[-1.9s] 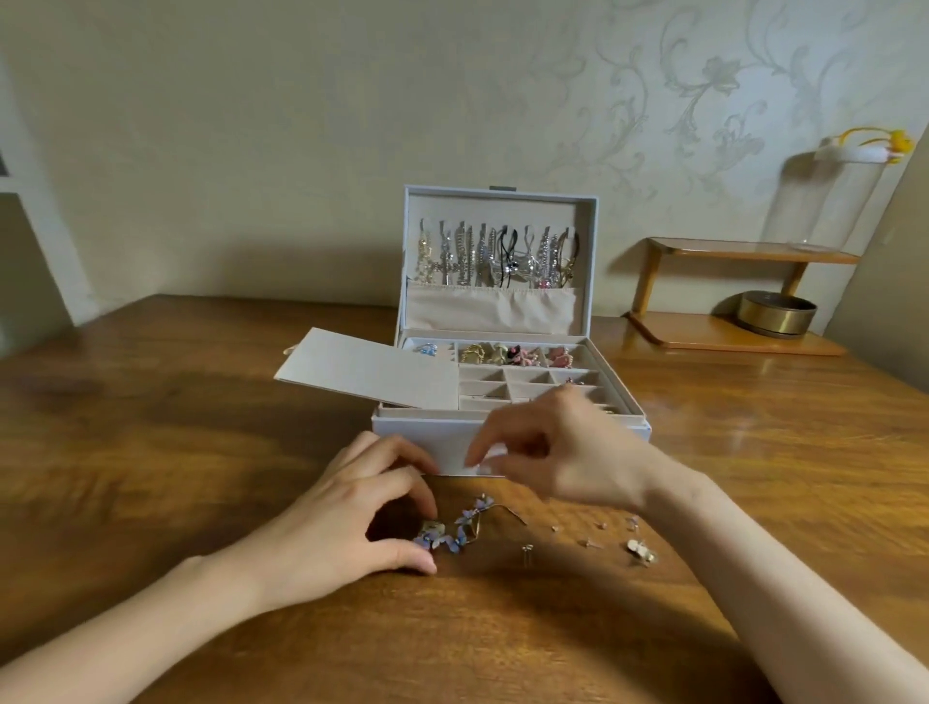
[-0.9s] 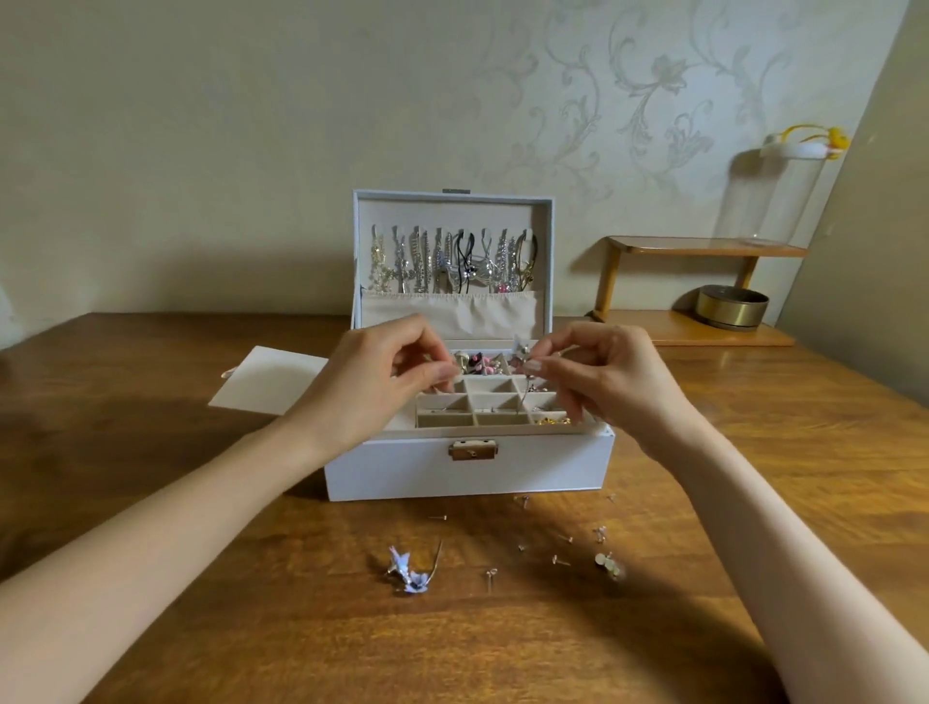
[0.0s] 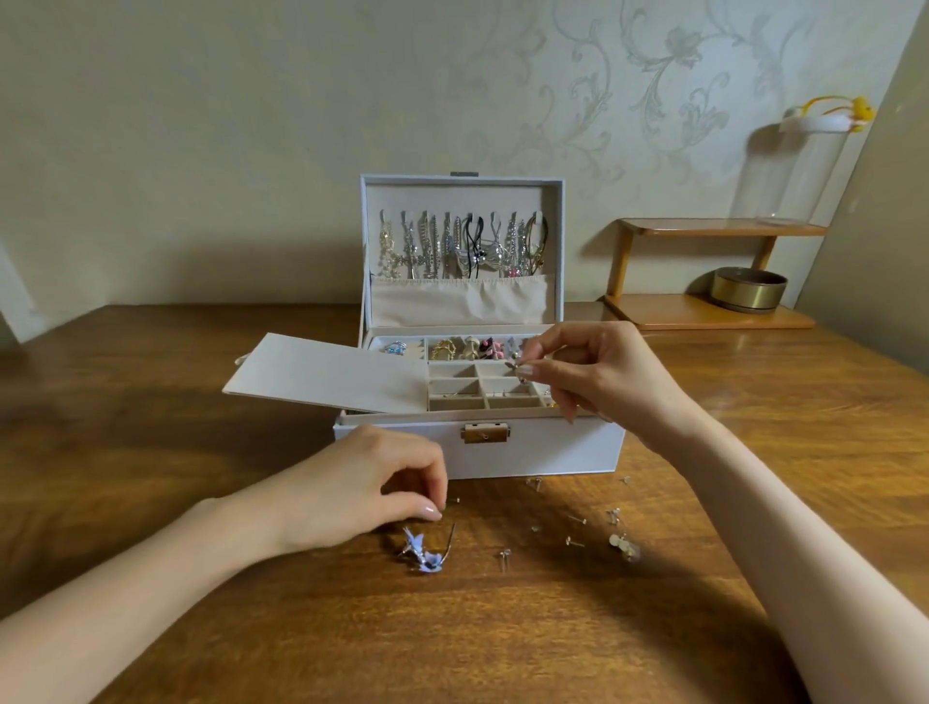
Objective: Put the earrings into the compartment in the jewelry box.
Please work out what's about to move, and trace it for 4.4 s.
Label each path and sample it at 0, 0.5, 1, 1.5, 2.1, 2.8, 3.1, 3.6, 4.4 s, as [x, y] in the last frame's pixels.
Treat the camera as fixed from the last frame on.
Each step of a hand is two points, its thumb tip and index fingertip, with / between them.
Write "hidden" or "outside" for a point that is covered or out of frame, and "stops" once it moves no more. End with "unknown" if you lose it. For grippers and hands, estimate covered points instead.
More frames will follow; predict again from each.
blue flower dangle earring: [517, 369] [513, 375] [557, 333] [553, 325] [552, 324] [500, 322] [502, 351] [496, 366] [501, 370]
blue flower dangle earring: [424, 553] [427, 562] [501, 351] [497, 361] hidden hidden hidden hidden hidden
left hand: [450, 503]/[453, 507] [441, 568]/[427, 559] [500, 352]/[487, 349] [509, 370]/[506, 362] [472, 342]/[519, 349] [441, 327]/[466, 338] [445, 326]/[469, 337] [443, 330]/[468, 335] [439, 352]/[488, 352]
right hand: [520, 364]/[522, 370] [516, 370]/[515, 374] [560, 333]/[561, 339] [552, 324]/[556, 325] [552, 329]/[555, 330] [503, 328]/[505, 328] [511, 353]/[509, 353] [502, 351]/[492, 354] [510, 338]/[495, 347]

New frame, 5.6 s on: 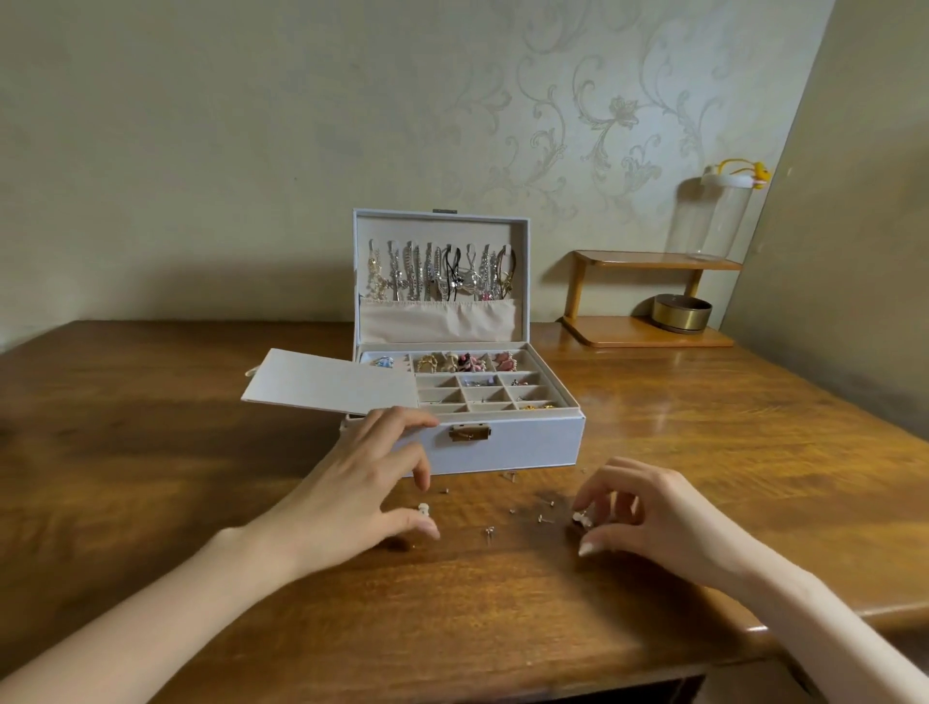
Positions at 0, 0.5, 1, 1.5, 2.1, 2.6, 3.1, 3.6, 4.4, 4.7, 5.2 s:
white petal earring: [422, 511] [422, 511] [414, 512] [424, 394] [421, 355] hidden hidden hidden hidden hidden hidden
white petal earring: [582, 518] [589, 521] [583, 467] [507, 404] [450, 356] hidden hidden hidden hidden hidden hidden
white inner compartment cover: [332, 382] [332, 382] [332, 382] [332, 382] [332, 382] [332, 382] [363, 341] [488, 393] stops
small crystal stud earring: [576, 500] [576, 500] [576, 500] [576, 500] [576, 500] [576, 500] [576, 500] [576, 500] [576, 500] [576, 500] [539, 510]
left hand: [451, 528]/[437, 493] [429, 529]/[428, 493] [427, 508]/[418, 510] [427, 393]/[428, 390] [418, 345]/[419, 352] [357, 465]/[357, 426] [424, 467]/[388, 376] [459, 446]/[450, 398] [491, 515]/[487, 496] [516, 536]/[509, 517] [462, 510]/[467, 485]
right hand: [575, 558]/[573, 516] [581, 529]/[591, 522] [578, 462]/[587, 463] [504, 399]/[510, 398] [447, 352]/[453, 358] [567, 363]/[561, 362] [578, 402]/[561, 388] [589, 407]/[560, 378] [594, 491]/[598, 483] [573, 519]/[575, 499] [585, 463]/[578, 450]

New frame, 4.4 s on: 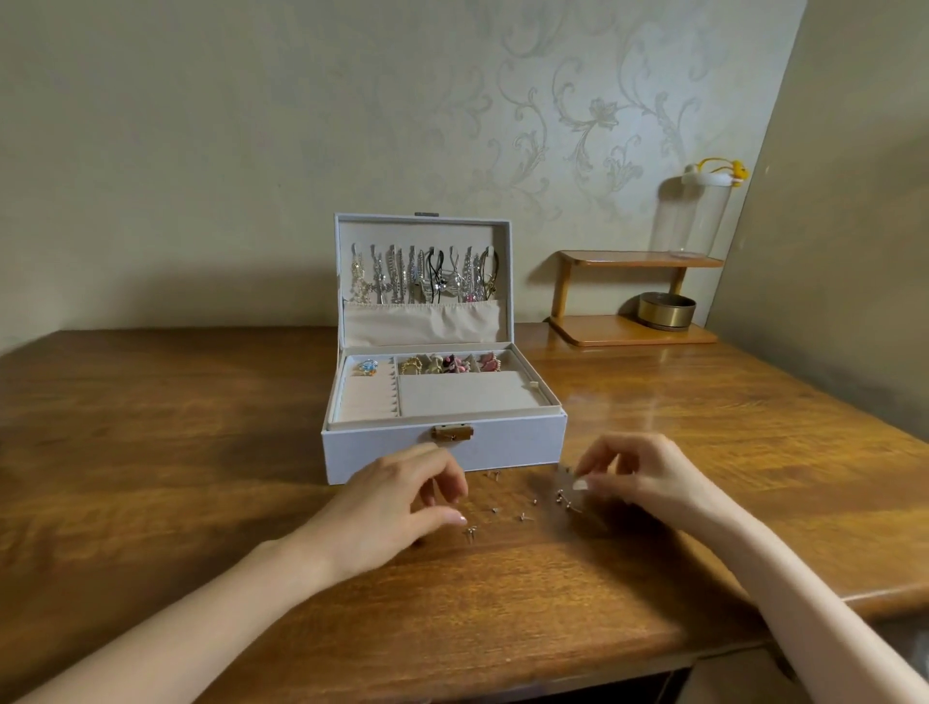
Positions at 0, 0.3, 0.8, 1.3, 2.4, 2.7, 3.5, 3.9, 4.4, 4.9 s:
small crystal stud earring: [560, 498] [560, 497] [523, 507] stops
left hand: [474, 514]/[469, 495] [500, 534]/[492, 515] [445, 510]/[450, 485] [465, 548]/[454, 458] [496, 550]/[497, 461] [506, 534]/[498, 486] [497, 499]/[492, 500] [492, 503]/[494, 500] [476, 399]/[473, 381] [463, 413]/[463, 395]
right hand: [577, 488]/[580, 479] [557, 516]/[559, 496] [568, 461]/[561, 448] [527, 511]/[502, 476] [542, 506]/[509, 477] [529, 527]/[512, 485] [499, 518]/[501, 499] [501, 510]/[501, 500] [491, 399]/[491, 391] [509, 395]/[501, 384]

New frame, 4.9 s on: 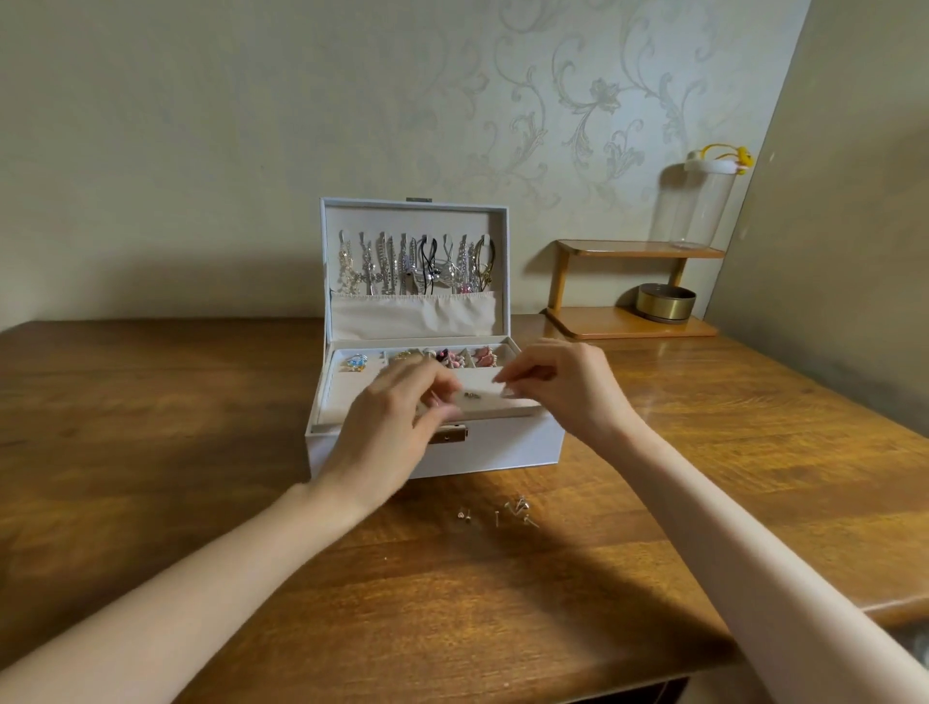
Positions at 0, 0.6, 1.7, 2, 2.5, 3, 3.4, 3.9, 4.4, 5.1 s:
left hand: [456, 412]/[456, 394] [510, 526]/[501, 501] [506, 514]/[499, 501] [508, 503]/[503, 498] [489, 441]/[485, 443] [461, 392]/[463, 389] [486, 479]/[474, 465] [493, 506]/[484, 500] [488, 472]/[479, 477] [468, 470]/[451, 449]
right hand: [505, 393]/[497, 382] [506, 527]/[504, 500] [523, 463]/[528, 451] [478, 400]/[480, 389] [505, 520]/[510, 489] [510, 510]/[516, 504] [521, 469]/[526, 463] [485, 394]/[483, 385] [526, 520]/[532, 503] [530, 495]/[538, 492]

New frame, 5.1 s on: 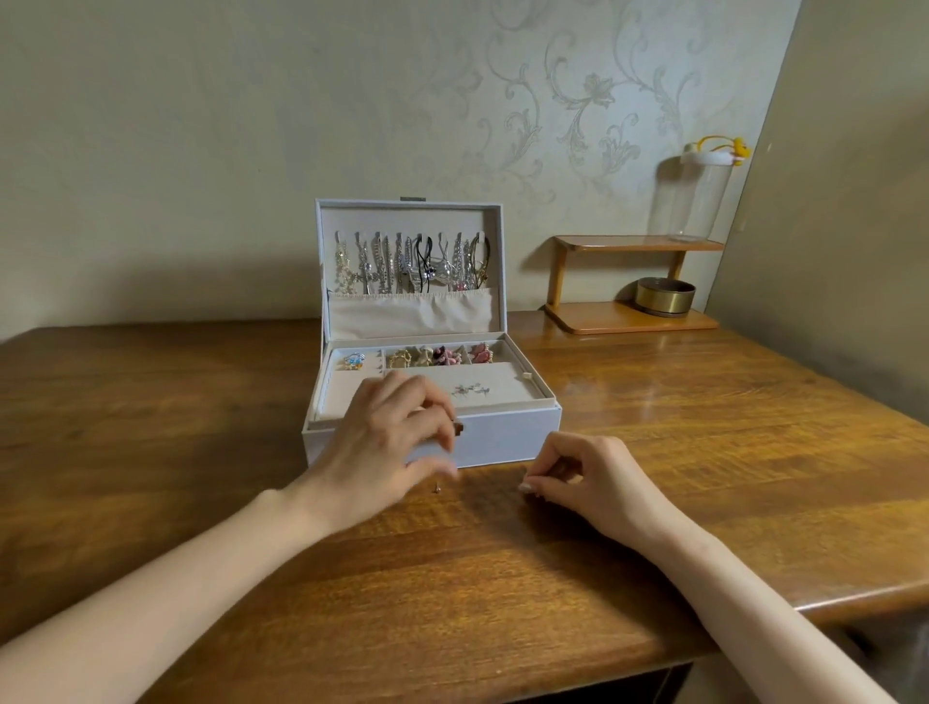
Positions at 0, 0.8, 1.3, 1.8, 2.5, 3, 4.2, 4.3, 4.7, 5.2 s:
white jewelry box: [424, 367] [424, 367] [424, 367] [423, 369] [444, 388] stops
left hand: [462, 464]/[445, 444] [445, 496]/[435, 481] [416, 468]/[407, 453] [417, 459]/[411, 451] [420, 401]/[403, 403] [427, 358]/[416, 370] [421, 359]/[411, 365] [422, 364]/[411, 368] [409, 362]/[409, 362] [412, 378]/[413, 368]
right hand: [525, 489]/[532, 485] [522, 486]/[517, 478] [524, 444]/[524, 403] [521, 434]/[524, 409] [555, 465]/[554, 434] [498, 378]/[494, 374] [436, 385]/[422, 351] [438, 386]/[425, 352] [436, 386]/[419, 358] [464, 365]/[448, 340]

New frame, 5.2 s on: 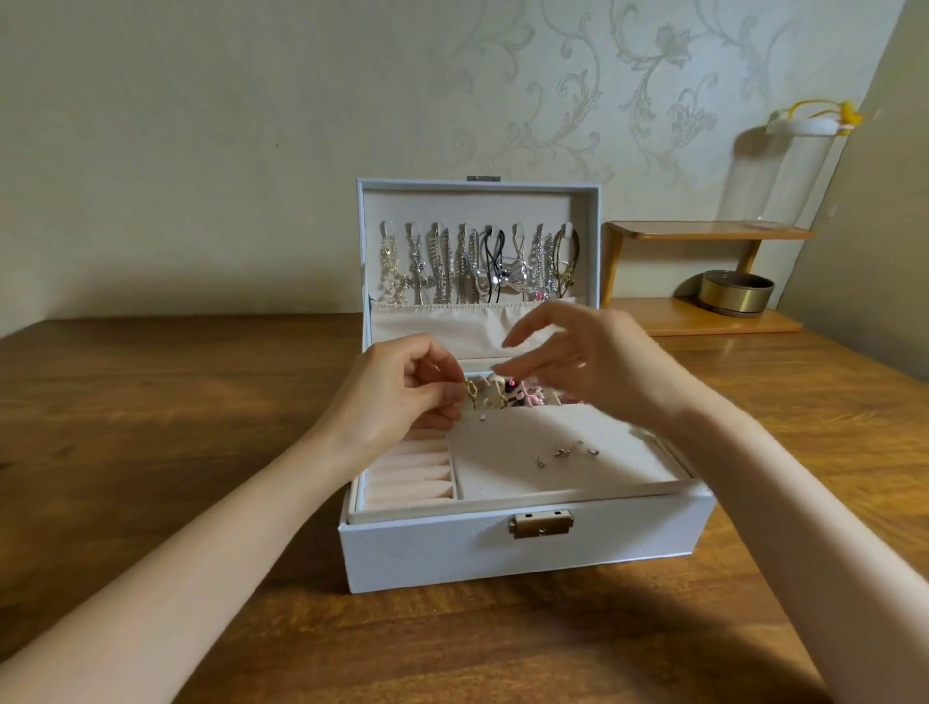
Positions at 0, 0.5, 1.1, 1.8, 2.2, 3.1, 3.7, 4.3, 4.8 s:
left hand: [459, 397]/[461, 386] [481, 409]/[471, 406] [487, 415]/[469, 422] [488, 416]/[496, 393] [520, 405]/[509, 378] [503, 385]/[500, 387] [510, 403]/[509, 404] [515, 415]/[510, 421] [488, 398]/[507, 390]
right hand: [526, 382]/[508, 352] [533, 470]/[525, 452] [541, 429]/[541, 418] [550, 395]/[533, 377] [534, 399]/[541, 359] [511, 473]/[516, 457] [543, 391]/[548, 383] [522, 404]/[520, 398] [515, 404]/[515, 398]

